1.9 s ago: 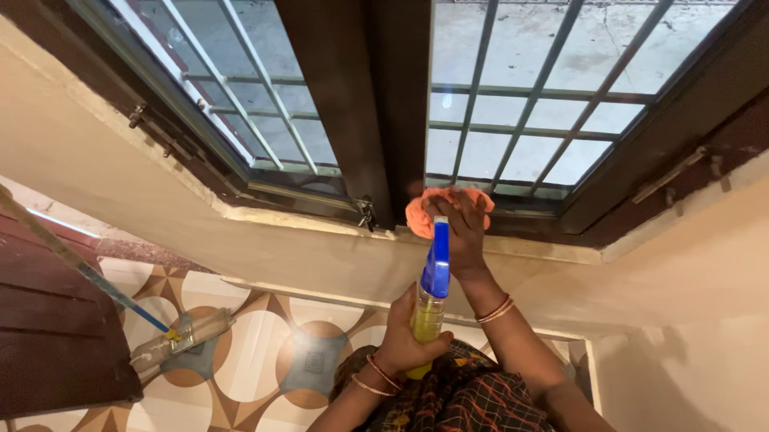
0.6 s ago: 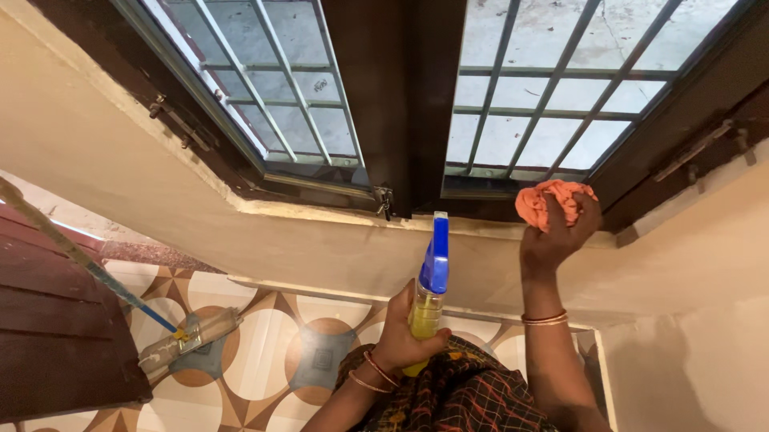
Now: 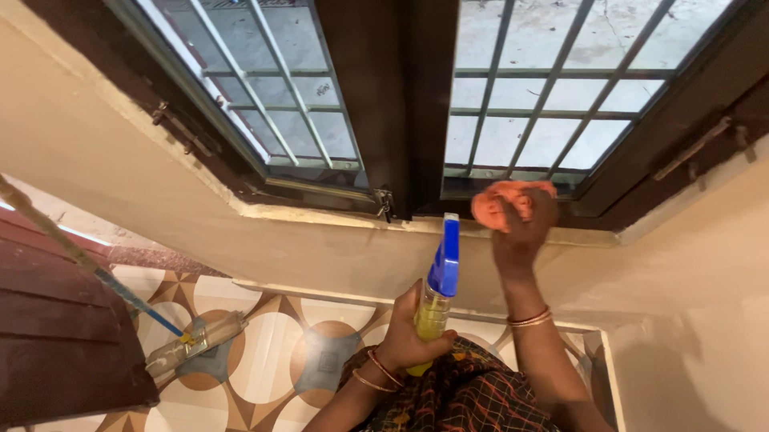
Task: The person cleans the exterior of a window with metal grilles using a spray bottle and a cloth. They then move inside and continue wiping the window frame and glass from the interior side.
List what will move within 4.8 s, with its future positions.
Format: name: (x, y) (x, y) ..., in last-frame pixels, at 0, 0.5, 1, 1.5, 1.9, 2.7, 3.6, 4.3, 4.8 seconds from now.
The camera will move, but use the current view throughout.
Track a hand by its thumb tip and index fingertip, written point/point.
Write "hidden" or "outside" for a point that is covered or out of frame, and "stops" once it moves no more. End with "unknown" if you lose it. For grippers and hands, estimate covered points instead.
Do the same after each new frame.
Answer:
orange cloth: (509, 203) (490, 197) (564, 191) (466, 165) (573, 161) (567, 166) (536, 194) (535, 197) (463, 198)
yellow spray bottle with blue trigger: (436, 298) (447, 293) (464, 290) (449, 289) (455, 292) (445, 291) (450, 297) (448, 302) (441, 299)
left hand: (454, 334)/(449, 293) (461, 329)/(458, 293) (475, 327)/(478, 288) (465, 322)/(460, 285) (467, 327)/(466, 290) (460, 327)/(455, 289) (464, 334)/(460, 295) (461, 339)/(458, 301) (456, 337)/(451, 297)
right hand: (507, 216)/(503, 195) (479, 200)/(484, 188) (553, 197)/(581, 173) (455, 179)/(451, 160) (556, 180)/(580, 142) (557, 179)/(575, 147) (522, 198)/(526, 187) (510, 202)/(512, 193) (449, 207)/(448, 193)

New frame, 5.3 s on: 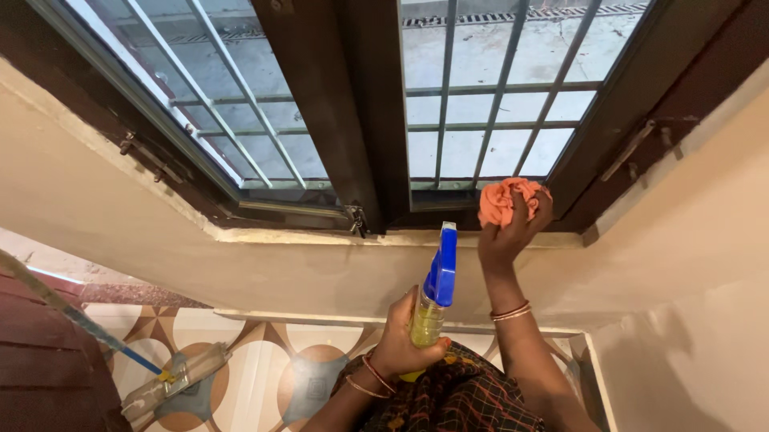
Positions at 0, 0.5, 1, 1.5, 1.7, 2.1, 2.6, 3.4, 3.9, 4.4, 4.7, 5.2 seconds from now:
orange cloth: (512, 200) (452, 196) (495, 175) (517, 168) (523, 163) (453, 162) (511, 155) (541, 187) (536, 164) (463, 160) (535, 164) (461, 167)
yellow spray bottle with blue trigger: (431, 305) (421, 298) (412, 296) (418, 298) (423, 299) (428, 301) (418, 302) (424, 301) (417, 307) (409, 304) (419, 301) (416, 304)
left hand: (445, 342)/(442, 306) (439, 332)/(430, 293) (431, 328)/(421, 291) (437, 331)/(428, 293) (441, 331)/(432, 294) (444, 335)/(438, 297) (435, 336)/(428, 296) (439, 338)/(435, 300) (435, 342)/(429, 305) (430, 340)/(422, 292) (435, 338)/(431, 297) (435, 339)/(429, 300)
right hand: (500, 212)/(514, 189) (440, 207)/(444, 186) (471, 187)/(490, 159) (494, 178)/(512, 153) (496, 171)/(521, 144) (442, 177)/(439, 151) (481, 173)/(493, 143) (533, 189)/(533, 176) (535, 161)/(555, 148) (449, 156)/(450, 156) (500, 162)/(518, 151) (444, 172)/(440, 169)

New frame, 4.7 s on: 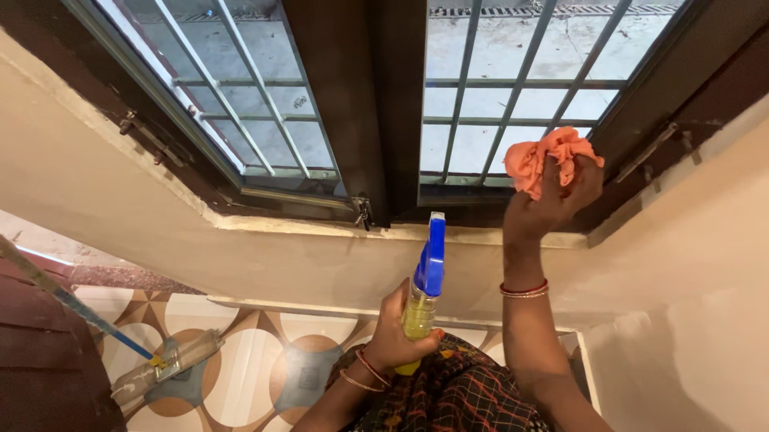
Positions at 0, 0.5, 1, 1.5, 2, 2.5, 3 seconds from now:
orange cloth: (550, 162) (473, 162) (463, 170) (545, 168) (450, 185) (530, 195) (453, 196)
right hand: (515, 158)/(534, 148) (455, 166)/(452, 163) (443, 179)/(452, 162) (528, 170)/(525, 170) (432, 200)/(427, 193) (514, 196)/(513, 198) (435, 214)/(427, 205)

